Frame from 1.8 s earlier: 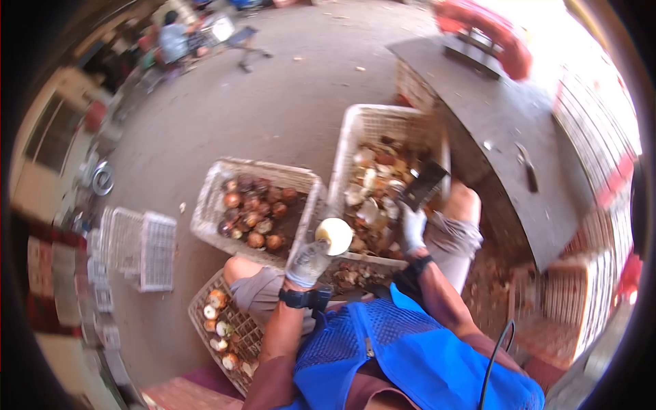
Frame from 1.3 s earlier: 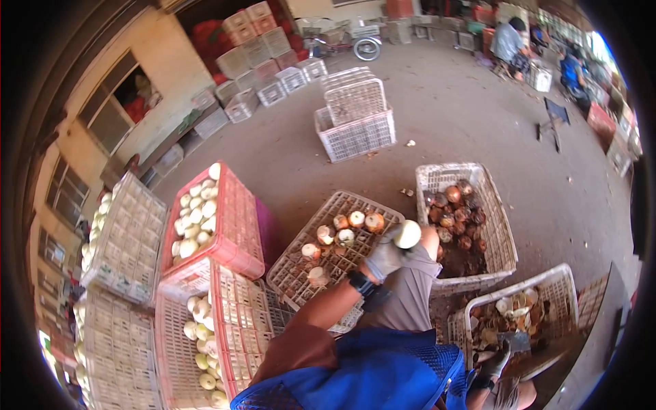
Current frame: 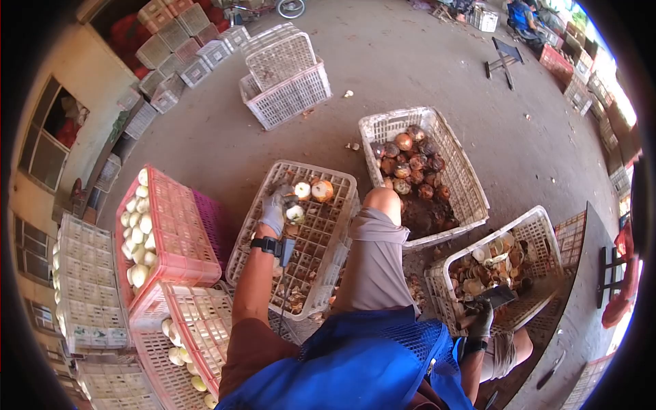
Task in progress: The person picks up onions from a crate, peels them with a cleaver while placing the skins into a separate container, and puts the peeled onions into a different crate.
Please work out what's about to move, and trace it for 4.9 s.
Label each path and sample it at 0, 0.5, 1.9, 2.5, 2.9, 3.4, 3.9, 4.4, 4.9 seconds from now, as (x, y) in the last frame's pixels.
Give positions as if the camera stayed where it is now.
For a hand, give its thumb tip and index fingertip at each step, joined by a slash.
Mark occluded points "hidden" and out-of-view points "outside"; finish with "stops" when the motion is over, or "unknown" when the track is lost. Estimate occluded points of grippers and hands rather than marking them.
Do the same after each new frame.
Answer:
cleaver: (496, 297) (499, 297) (494, 274) (527, 274) (535, 304) (501, 303) (497, 289) (525, 289) (540, 299)
golden-brown onion: hidden hidden (433, 223) (514, 271) (519, 284) (493, 276) (482, 267) (513, 280) (516, 287)
left hand: (283, 186)/(284, 181) (390, 147)/(391, 140) (435, 224)/(432, 222) (505, 280)/(523, 259) (517, 301)/(522, 271) (478, 289)/(494, 270) (468, 270)/(474, 262) (508, 293)/(520, 264) (506, 303)/(523, 270)
right hand: (485, 299)/(482, 302) (486, 298)/(486, 301) (488, 282)/(482, 281) (519, 286)/(507, 282) (522, 309)/(530, 302) (506, 321)/(523, 306) (499, 316)/(514, 303) (507, 301)/(507, 296) (523, 305)/(525, 298)

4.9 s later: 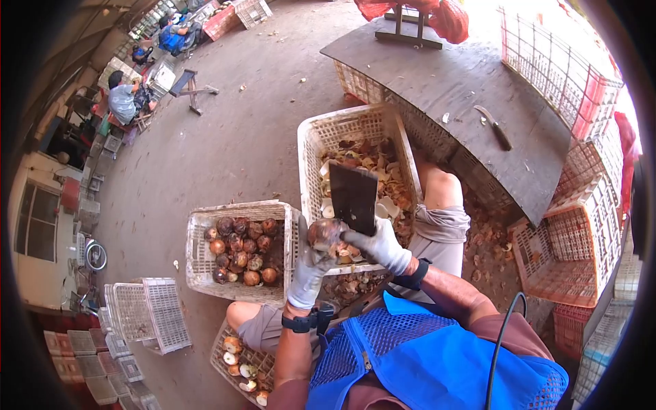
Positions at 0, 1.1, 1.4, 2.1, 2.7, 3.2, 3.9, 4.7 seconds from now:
cleaver: (354, 200) (333, 245) (338, 214) (326, 303) (331, 274) (332, 228) (336, 243) (317, 238)
golden-brown onion: (326, 235) (315, 245) (313, 242) (310, 247) (320, 250) (313, 251) (308, 241) (301, 246)
left hand: (336, 256)/(311, 221) (322, 261)/(313, 236) (318, 252)/(309, 231) (305, 271)/(321, 253) (322, 273)/(321, 254) (331, 264)/(305, 233) (313, 255)/(312, 235) (322, 254)/(286, 232)
right hand: (344, 236)/(346, 221) (364, 246)/(361, 237) (358, 236)/(357, 226) (360, 275)/(341, 260) (363, 254)/(349, 239) (366, 238)/(366, 233) (339, 266)/(336, 246) (346, 265)/(334, 240)

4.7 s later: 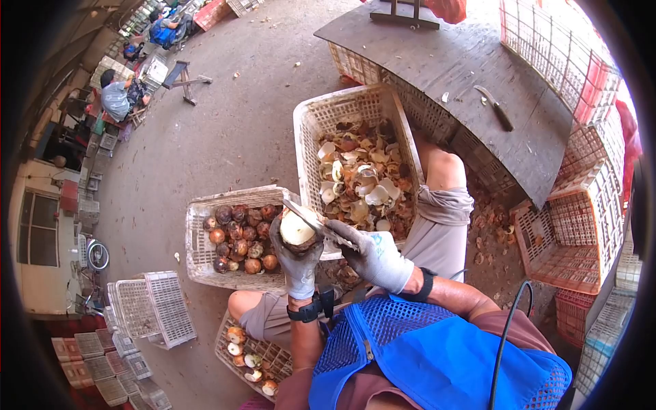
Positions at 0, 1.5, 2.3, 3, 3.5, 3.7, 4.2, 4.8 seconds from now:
cleaver: (316, 222) (360, 225) (450, 129) (443, 131) (430, 131) (426, 128) (420, 133) (401, 142)
golden-brown onion: (299, 231) (319, 237) hidden hidden hidden hidden hidden (342, 176)
left hand: (322, 238)/(284, 217) (316, 245)/(311, 216) (351, 200)/(351, 193) (411, 223)/(411, 219) (408, 225)/(407, 223) (407, 225)/(407, 223) (404, 224)/(404, 223) (351, 188)/(333, 163)
right hand: (347, 249)/(333, 223) (354, 247)/(349, 213) (417, 147)/(414, 150) (418, 147)/(420, 149) (411, 150)/(413, 150) (409, 147)/(409, 148) (405, 152)/(405, 152) (389, 169)/(387, 171)

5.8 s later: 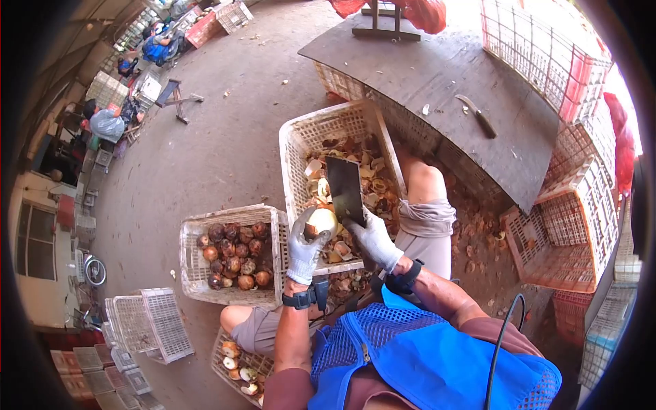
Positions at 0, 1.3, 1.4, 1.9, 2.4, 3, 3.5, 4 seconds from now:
cleaver: (345, 191) (361, 217) (350, 226) (362, 232) (351, 196) (310, 256) (342, 203) (330, 214)
golden-brown onion: (321, 223) (327, 237) (326, 238) (325, 244) (321, 244) (307, 242) (265, 261) (209, 371)
left hand: (329, 233)/(314, 208) (323, 238)/(325, 226) (319, 237)/(327, 224) (333, 252)/(317, 219) (331, 254)/(315, 226) (310, 254)/(303, 236) (242, 266)/(265, 246) (202, 377)/(202, 367)
right hand: (347, 222)/(346, 211) (345, 232)/(347, 216) (340, 240)/(345, 218) (345, 238)/(351, 216) (356, 213)/(356, 186) (344, 247)/(333, 229) (346, 229)/(347, 229) (339, 237)/(341, 238)

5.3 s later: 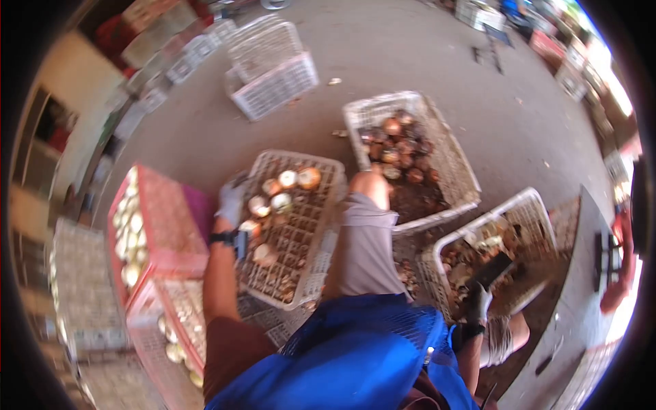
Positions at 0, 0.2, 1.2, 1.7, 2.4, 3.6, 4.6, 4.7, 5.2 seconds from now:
cleaver: (490, 273) (492, 268) (484, 260) (487, 257) (528, 266) (489, 278) (486, 305) (489, 296) (493, 274)
dark reddish-brown onion: hidden hidden hidden (440, 200) (508, 268) (500, 264) (500, 265) (492, 266) (491, 270)
left hand: (250, 181)/(250, 172) (276, 164)/(276, 150) (446, 214)/(449, 203) (443, 195)/(442, 196) (502, 276)/(518, 249) (496, 272)/(498, 261) (481, 284)/(483, 282) (471, 291)/(475, 284) (484, 269)/(492, 264)
right hand: (473, 282)/(471, 281) (477, 280)/(475, 280) (476, 268)/(473, 269) (479, 266)/(476, 267) (518, 278)/(506, 272) (496, 303)/(503, 296) (493, 319)/(512, 306) (490, 317)/(508, 303) (492, 305)/(495, 302)

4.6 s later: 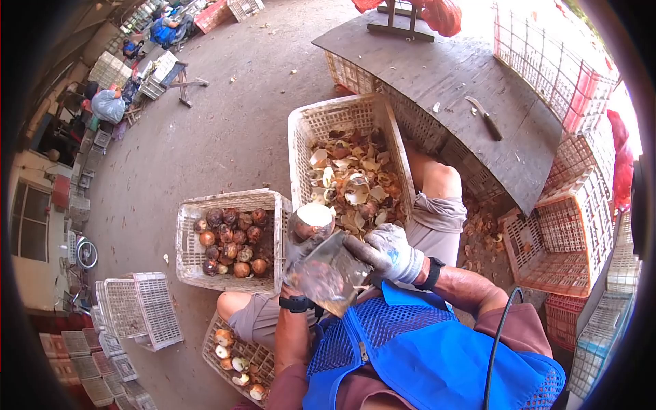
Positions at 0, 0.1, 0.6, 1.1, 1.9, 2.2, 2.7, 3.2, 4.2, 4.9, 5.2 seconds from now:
cleaver: (330, 274) (329, 258) (329, 222) (345, 198) (330, 275) (324, 246) (343, 198) (333, 212) (331, 213) (356, 213) (358, 202)
dark reddish-brown onion: (313, 222) (317, 226) (319, 231) (321, 233) (308, 235) (319, 232) (305, 227) (308, 217) (311, 223) stops
left hand: (322, 254)/(326, 245) (333, 260)/(331, 249) (309, 246)/(317, 223) (334, 255)/(310, 216) (296, 253)/(308, 239) (320, 251)/(310, 220) (306, 233)/(298, 212) (309, 228)/(302, 206) (309, 233)/(305, 212) stops
right hand: (361, 256)/(346, 237) (363, 252)/(348, 234) (366, 229)/(364, 223) (347, 221)/(344, 233) (353, 266)/(343, 239) (359, 251)/(352, 231) (362, 218)/(364, 209) (343, 238)/(339, 216) (346, 237)/(342, 215) (342, 243)/(339, 218) (343, 236)/(340, 233)

